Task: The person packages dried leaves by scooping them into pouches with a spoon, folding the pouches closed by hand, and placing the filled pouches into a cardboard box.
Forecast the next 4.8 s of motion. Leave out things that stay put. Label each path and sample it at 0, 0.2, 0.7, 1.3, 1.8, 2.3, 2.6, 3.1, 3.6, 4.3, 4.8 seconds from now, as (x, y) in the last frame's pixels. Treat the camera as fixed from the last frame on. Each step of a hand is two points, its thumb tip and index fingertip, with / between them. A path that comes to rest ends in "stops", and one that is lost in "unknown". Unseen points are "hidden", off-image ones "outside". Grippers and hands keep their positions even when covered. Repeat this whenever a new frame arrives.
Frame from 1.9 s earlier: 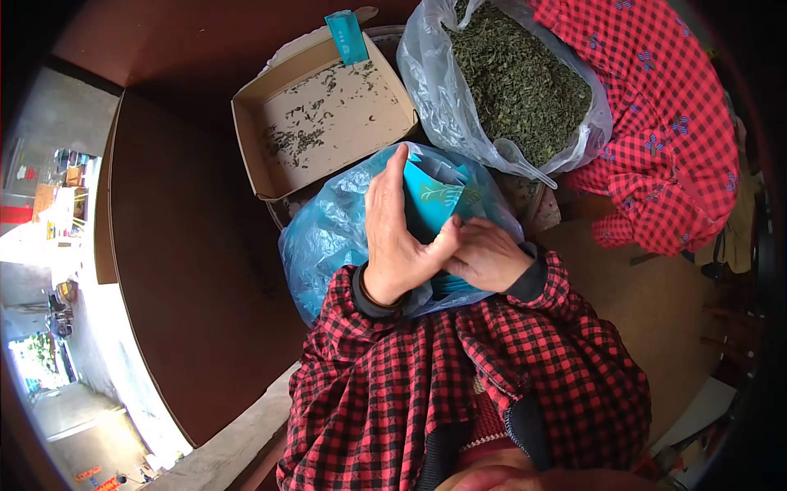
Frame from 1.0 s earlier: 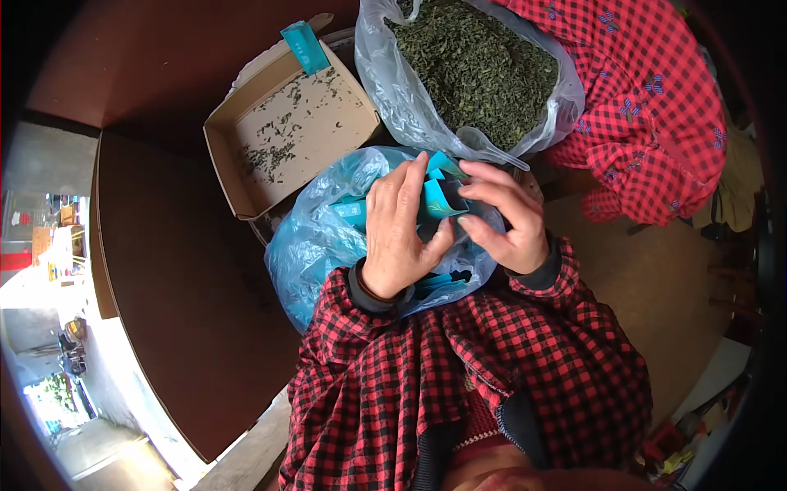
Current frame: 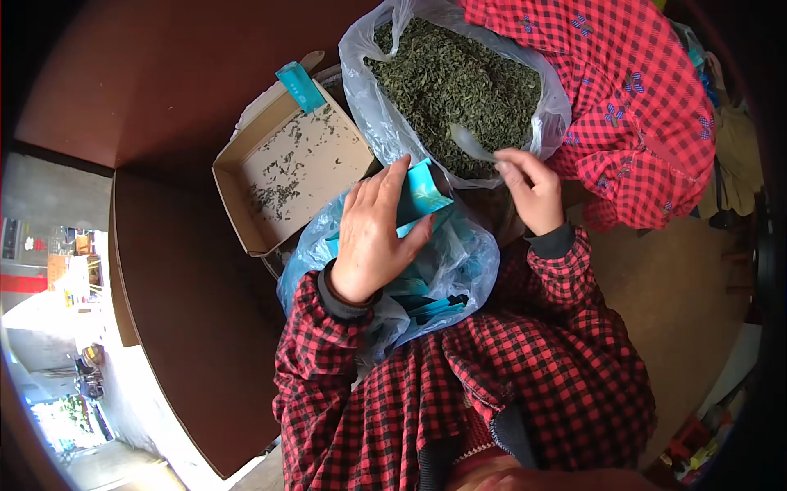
clear plastic spoon: (475, 147) (473, 161) (471, 181) (452, 168) (444, 168) (438, 174) (445, 189) (449, 213) (502, 148) (490, 173) (478, 133)
teal pouch: (422, 194) (428, 180) (441, 189) (423, 182) (421, 183) (418, 187) (430, 196) (433, 206) (428, 201) (419, 197) (441, 173)
left hand: (424, 219)/(404, 157) (430, 206)/(410, 147) (440, 210)/(429, 153) (427, 205)/(405, 152) (427, 208)/(404, 155) (428, 213)/(405, 157) (438, 223)/(425, 165) (437, 228)/(429, 170) (429, 223)/(417, 170) (427, 215)/(407, 167) (453, 197)/(428, 145)
right hand: (502, 169)/(497, 156) (511, 166)/(503, 166) (500, 183)/(493, 174) (598, 342)/(618, 340) outside (500, 229)/(509, 192) (456, 201)/(451, 175) (464, 226)/(460, 221) (528, 159)/(524, 148) (508, 177)/(507, 170) (497, 133)/(495, 131)

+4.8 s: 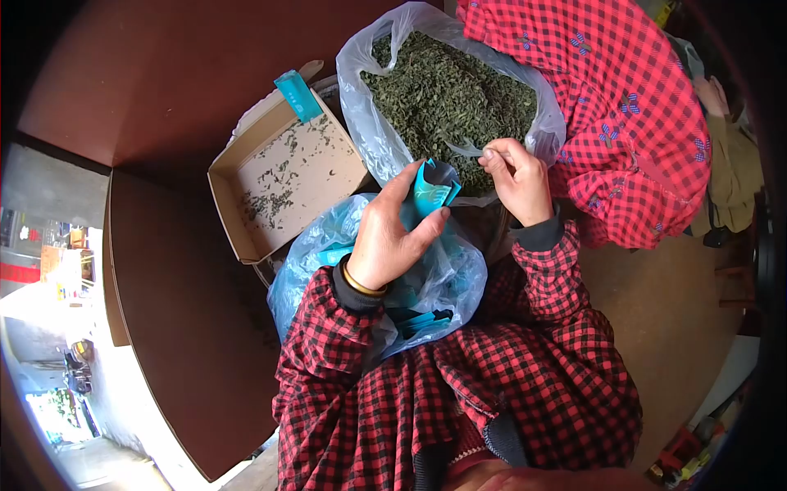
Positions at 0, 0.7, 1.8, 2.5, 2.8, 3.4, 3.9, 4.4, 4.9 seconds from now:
clear plastic spoon: (471, 151) (477, 123) (456, 139) (447, 131) (459, 167) (465, 128) (456, 125) (453, 135) (448, 126)
teal pouch: (432, 191) (427, 156) (422, 163) (417, 159) stops
left hand: (443, 216)/(420, 164) (444, 175)/(414, 139) (432, 181)/(402, 146) (429, 176)/(396, 143) (430, 175)/(396, 141) (430, 177)/(399, 141) (428, 175)/(395, 140) stops
right hand: (490, 152)/(488, 149) (498, 131)/(497, 128) (474, 138)/(475, 136) (477, 146)/(474, 135) (478, 155)/(480, 154) (484, 133)/(484, 129) (479, 142)/(480, 135) (466, 134)/(471, 132) (479, 139)/(478, 129)

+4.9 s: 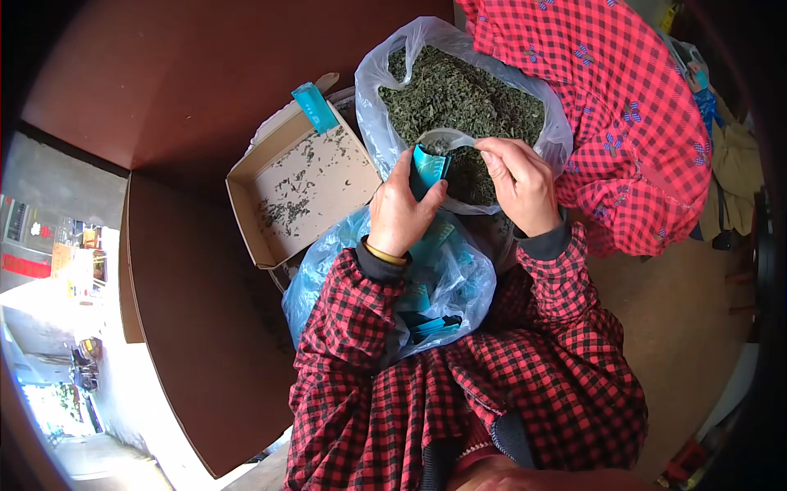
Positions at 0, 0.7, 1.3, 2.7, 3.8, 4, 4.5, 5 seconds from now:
clear plastic spoon: (457, 139) (469, 148) (463, 139) (469, 181) (451, 141) (460, 101) (475, 111) (465, 119)
teal pouch: (428, 171) (428, 170) (427, 171) (426, 172) (429, 167) (434, 132) (448, 136) (442, 139)
left hand: (442, 185)/(408, 149) (443, 188)/(408, 149) (441, 187)/(406, 149) (442, 189)/(406, 149) (442, 182)/(407, 140) (453, 149)/(414, 102) (462, 147)/(425, 97) (454, 154)/(421, 106)
right hand: (486, 151)/(485, 142) (486, 144)/(490, 145) (490, 155)/(491, 147) (485, 171)/(489, 170) (485, 156)/(480, 146) (502, 127)/(495, 116) (515, 133)/(502, 119) (508, 138)/(488, 123)

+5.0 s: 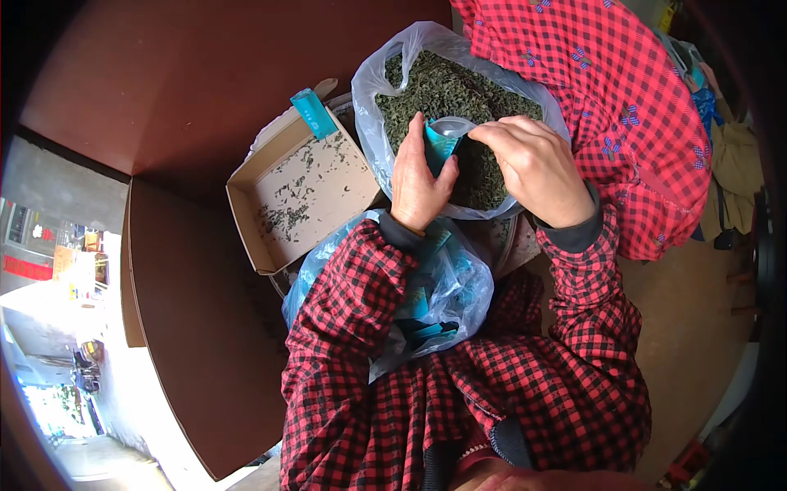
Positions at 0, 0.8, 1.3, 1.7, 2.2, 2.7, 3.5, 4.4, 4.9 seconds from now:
clear plastic spoon: (460, 126) (487, 121) (486, 163) (495, 130) (484, 124) (480, 150) (455, 138) (483, 137) hidden
teal pouch: (439, 146) (436, 153) (441, 158) (445, 157) (440, 150) (440, 151) (440, 151) (421, 151) (454, 179)
left hand: (451, 160)/(417, 113) (446, 169)/(421, 126) stops
right hand: (504, 145)/(483, 130) (518, 147)/(513, 139) (506, 162)/(508, 162) (518, 144)/(517, 137) (512, 147)/(509, 137) (497, 148)/(499, 146) (489, 151)/(478, 140) (512, 153)/(508, 141) (474, 210)/(477, 171)

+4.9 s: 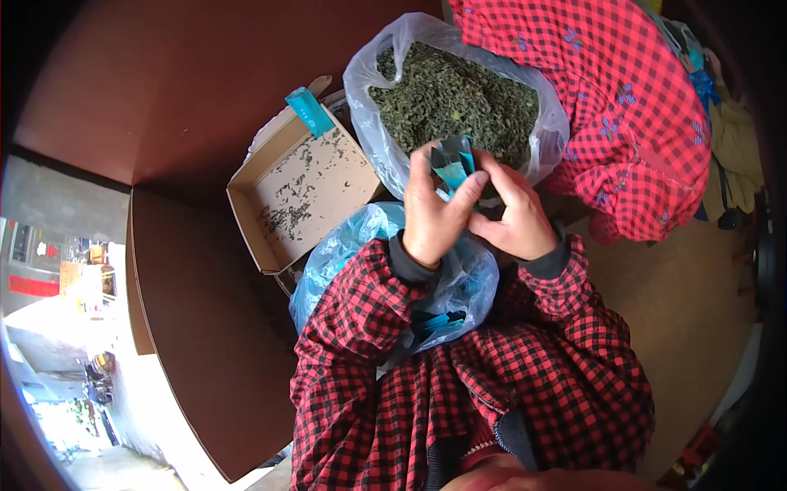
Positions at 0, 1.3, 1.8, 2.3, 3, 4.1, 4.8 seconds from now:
teal pouch: (453, 167) (549, 228) (547, 226) (551, 223) (540, 215) (498, 228) (409, 272)
left hand: (483, 180)/(446, 142) (506, 266)/(505, 233) (507, 268)/(507, 238) (505, 273)/(506, 242) (506, 274)/(510, 245) (491, 251)/(485, 222) (420, 272)/(405, 255)
right hand: (475, 196)/(475, 158) (533, 234)/(542, 217) (533, 233)/(542, 215) (537, 232)/(546, 215) (537, 230)/(544, 216) (499, 243)/(503, 217) (434, 260)/(434, 242)

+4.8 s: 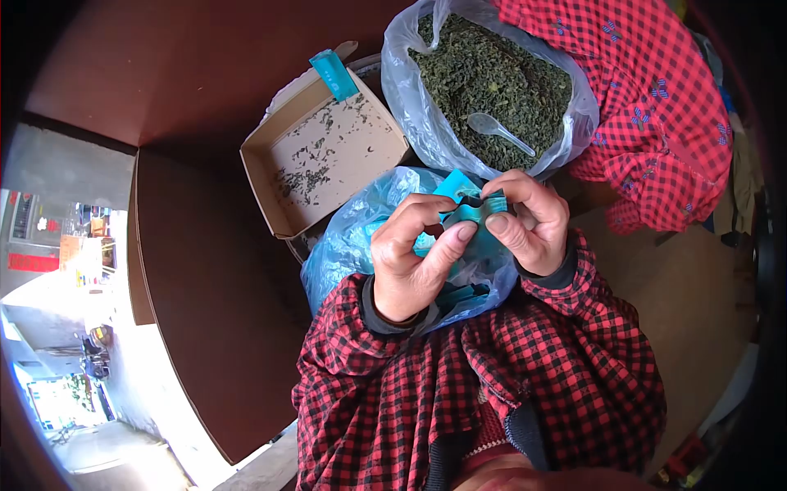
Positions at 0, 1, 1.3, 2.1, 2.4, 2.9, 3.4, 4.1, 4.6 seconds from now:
teal pouch: (475, 223) (470, 259) (450, 265) (337, 80) stops
teal pouch: (448, 196) (448, 196) (448, 196) (448, 196) (448, 196) (441, 198) (436, 203) (459, 218) (456, 213)
left hand: (472, 232)/(456, 212) (453, 230)/(448, 234) (442, 224)/(434, 221) (326, 78)/(319, 79) (334, 89)/(325, 91) (442, 209)/(425, 161) (462, 217)/(409, 150) (465, 235)/(435, 169) (471, 234)/(444, 177)
right hand: (488, 220)/(487, 201) (468, 208)/(474, 212) (484, 196)/(482, 204) (526, 167)/(519, 174) (514, 172)/(510, 173) (467, 191)/(464, 173) (502, 205)/(494, 188) (474, 243)/(483, 226) (503, 198)/(505, 186)

